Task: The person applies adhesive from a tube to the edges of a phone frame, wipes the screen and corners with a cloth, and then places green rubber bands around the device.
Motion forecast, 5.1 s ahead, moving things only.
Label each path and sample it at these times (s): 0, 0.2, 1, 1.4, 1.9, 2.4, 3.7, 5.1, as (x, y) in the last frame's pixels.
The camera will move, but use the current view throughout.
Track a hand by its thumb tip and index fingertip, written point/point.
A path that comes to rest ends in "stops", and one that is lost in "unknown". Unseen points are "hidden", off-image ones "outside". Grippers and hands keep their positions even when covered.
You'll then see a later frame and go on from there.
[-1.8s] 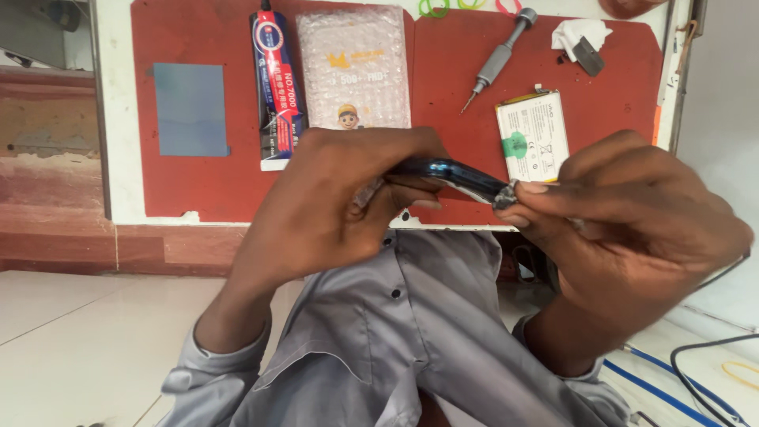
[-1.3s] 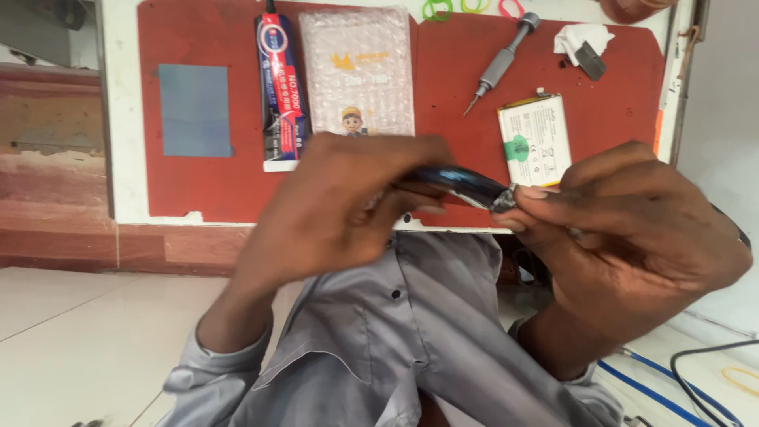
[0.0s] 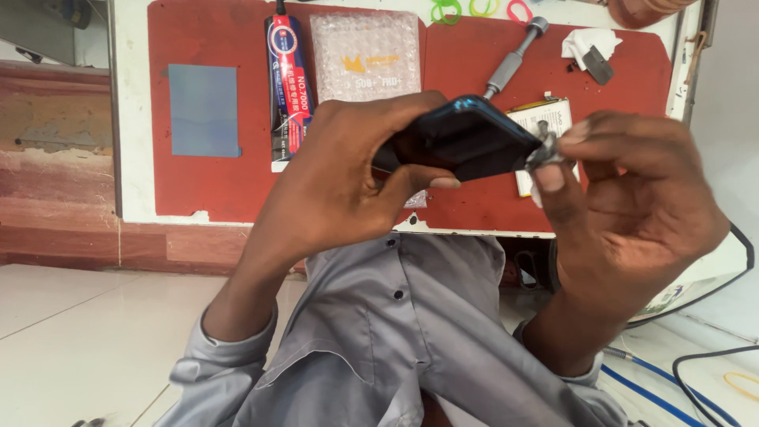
black smartphone with blue frame: (457, 142) (453, 143) (485, 176) (459, 173) (359, 84) (338, 98) (405, 142) (419, 145)
small stained white wiping cloth: (546, 152) (534, 151) (545, 193) (570, 164) (432, 187) (461, 191) (444, 184) (458, 147)
left hand: (455, 174)/(457, 121) (452, 172)/(457, 119) (426, 193)/(474, 145) (415, 159)/outside (357, 119)/(297, 77) (373, 103)/(288, 51) (407, 107)/(400, 79) (410, 115)/(395, 64)
right hand: (546, 163)/(585, 144) (536, 152)/(572, 150) (543, 189)/(584, 170) (590, 142)/(592, 146) (457, 166)/(473, 174) (473, 188)/(484, 174) (458, 205)/(458, 180) (472, 156)/(484, 138)

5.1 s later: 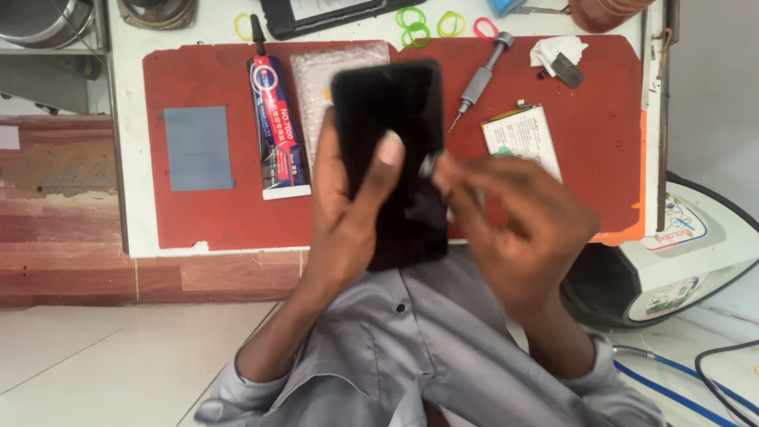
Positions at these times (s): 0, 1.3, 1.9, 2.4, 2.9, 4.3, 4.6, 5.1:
black smartphone with blue frame: (394, 166) (355, 129) (415, 156) (411, 158) (421, 156) (413, 152) (456, 185) (443, 189)
small stained white wiping cloth: (429, 166) (427, 198) (465, 209) (469, 209) (465, 198) (467, 249) (511, 181) (495, 206)
left hand: (381, 140)/(365, 92) (359, 116)/(319, 69) (424, 150)/(377, 81) (423, 145)/(399, 92) (432, 139)/(415, 88) (411, 137)/(402, 92) (455, 175)/(446, 125) (455, 173)/(443, 112)
right hand: (444, 172)/(452, 156) (440, 217)/(450, 197) (478, 224)/(490, 210) (480, 221)/(495, 206) (477, 211)/(488, 204) (477, 249)/(487, 230) (515, 173)/(531, 168) (508, 179)/(531, 182)

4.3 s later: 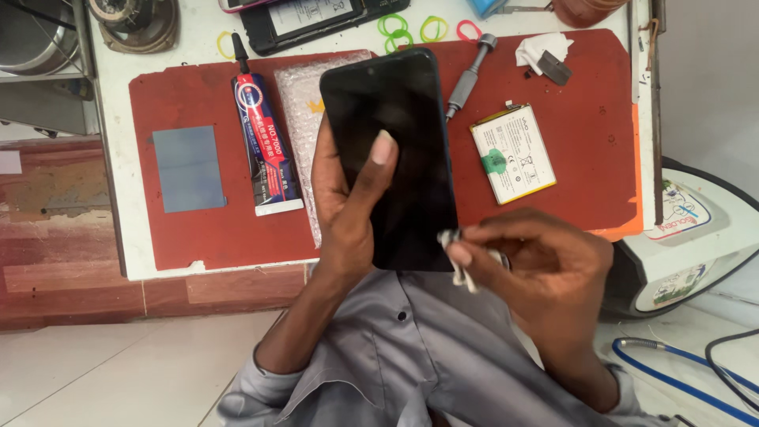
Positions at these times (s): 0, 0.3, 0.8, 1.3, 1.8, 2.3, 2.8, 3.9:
black smartphone with blue frame: (394, 160) (438, 190) (426, 194) (431, 205) (435, 210) (429, 203) (427, 196) (424, 206)
small stained white wiping cloth: (455, 253) (494, 182) (479, 209) (492, 181) (553, 141) (495, 168) (493, 182) (485, 151)
left hand: (389, 146)/(379, 101) (435, 182)/(425, 130) (435, 179)/(422, 117) (440, 191)/(429, 129) (434, 187)/(433, 133) (431, 177)/(427, 129) (434, 180)/(427, 147) (429, 189)/(418, 139)
right hand: (466, 252)/(474, 233) (497, 174)/(514, 169) (490, 182)/(513, 183) (495, 165)/(511, 162) (570, 119)/(577, 120) (511, 157)/(509, 130) (495, 161)/(511, 146) (490, 146)/(507, 137)

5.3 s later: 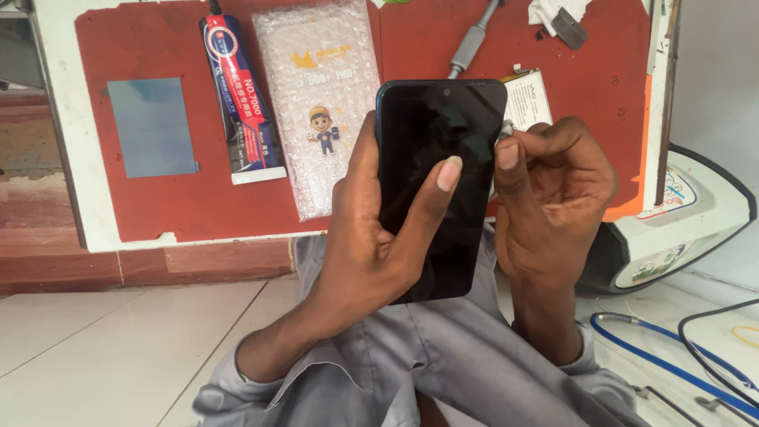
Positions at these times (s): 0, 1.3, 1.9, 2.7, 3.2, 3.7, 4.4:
black smartphone with blue frame: (436, 187) (452, 191) (447, 189) (445, 195) (435, 186) (436, 185) (446, 220)
small stained white wiping cloth: (506, 133) (521, 173) (521, 166) (517, 172) (511, 160) (495, 165) (527, 156)
left hand: (455, 167)/(443, 127) (464, 189)/(445, 136) (456, 178)/(445, 124) (462, 181)/(444, 135) (455, 169)/(436, 126) (454, 187)/(429, 138) (453, 237)/(421, 209)
right hand: (506, 147)/(518, 162) (519, 185)/(521, 171) (522, 182)/(524, 171) (517, 184)/(525, 174) (509, 175)/(528, 166) (514, 164)/(533, 155) (534, 173)/(537, 168)

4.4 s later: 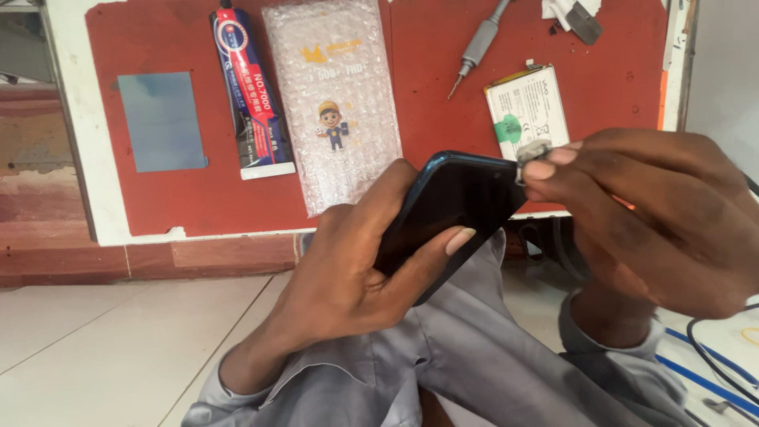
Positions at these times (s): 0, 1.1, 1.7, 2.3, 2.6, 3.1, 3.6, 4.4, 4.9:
black smartphone with blue frame: (448, 219) (421, 198) (443, 209) (410, 190) (407, 186) (410, 185) (403, 185) (402, 144) (407, 150)
small stained white wiping cloth: (533, 155) (495, 116) (531, 123) (466, 180) (470, 152) (466, 226) (458, 203) (457, 127) (439, 229)
left hand: (455, 237)/(424, 208) (441, 200)/(424, 135) (459, 201)/(440, 163) (429, 176)/(412, 117) (422, 170)/(405, 115) (421, 155)/(411, 107) (411, 156)/(402, 108) (381, 113)/(381, 69) (334, 82)/(453, 49)
right hand: (539, 173)/(542, 168) (489, 145)/(508, 123) (526, 153)/(548, 133) (462, 182)/(489, 171) (469, 163)/(488, 161) (453, 237)/(477, 217) (447, 203)/(469, 189) (470, 137)/(481, 121) (446, 234)/(448, 226)

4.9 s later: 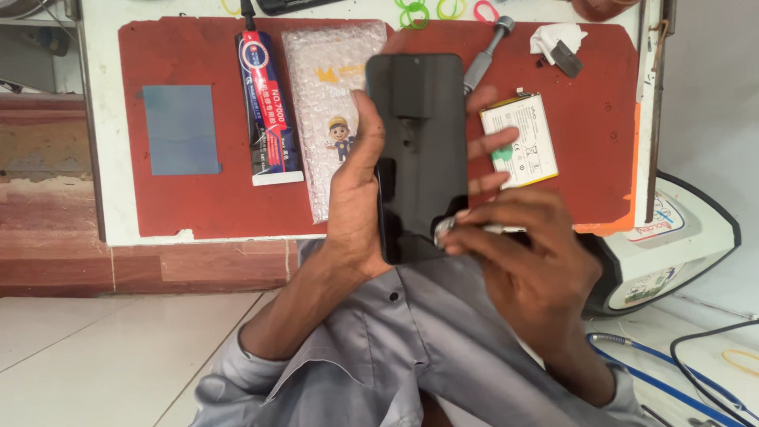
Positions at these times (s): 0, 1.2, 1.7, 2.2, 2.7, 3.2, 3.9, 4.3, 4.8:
black smartphone with blue frame: (419, 158) (435, 200) (426, 189) (428, 196) (398, 174) (342, 176) (365, 188) (363, 183) (358, 189)
small stained white wiping cloth: (446, 231) (453, 97) (462, 116) (465, 122) (381, 267) (570, 97) hidden hidden hidden
yellow-green rubber band: (449, 8) (449, 8) (449, 8) (449, 8) (449, 8) (449, 8) (449, 8) (449, 8) (447, 30)
left hand: (358, 95)/(463, 71) (405, 133)/(477, 134) (380, 128)/(459, 122) (397, 126)/(470, 125) (333, 102)/(403, 62) (333, 126)/(341, 56) (374, 145)/(374, 79) (371, 142)/(399, 119) (362, 141)/(394, 117)
right hand: (452, 238)/(455, 228) (468, 132)/(471, 109) (479, 161)/(474, 131) (472, 157)/(471, 123) (400, 296)/(373, 272) (612, 76)/(596, 58) (497, 33)/(492, 9) outside (444, 33)/outside

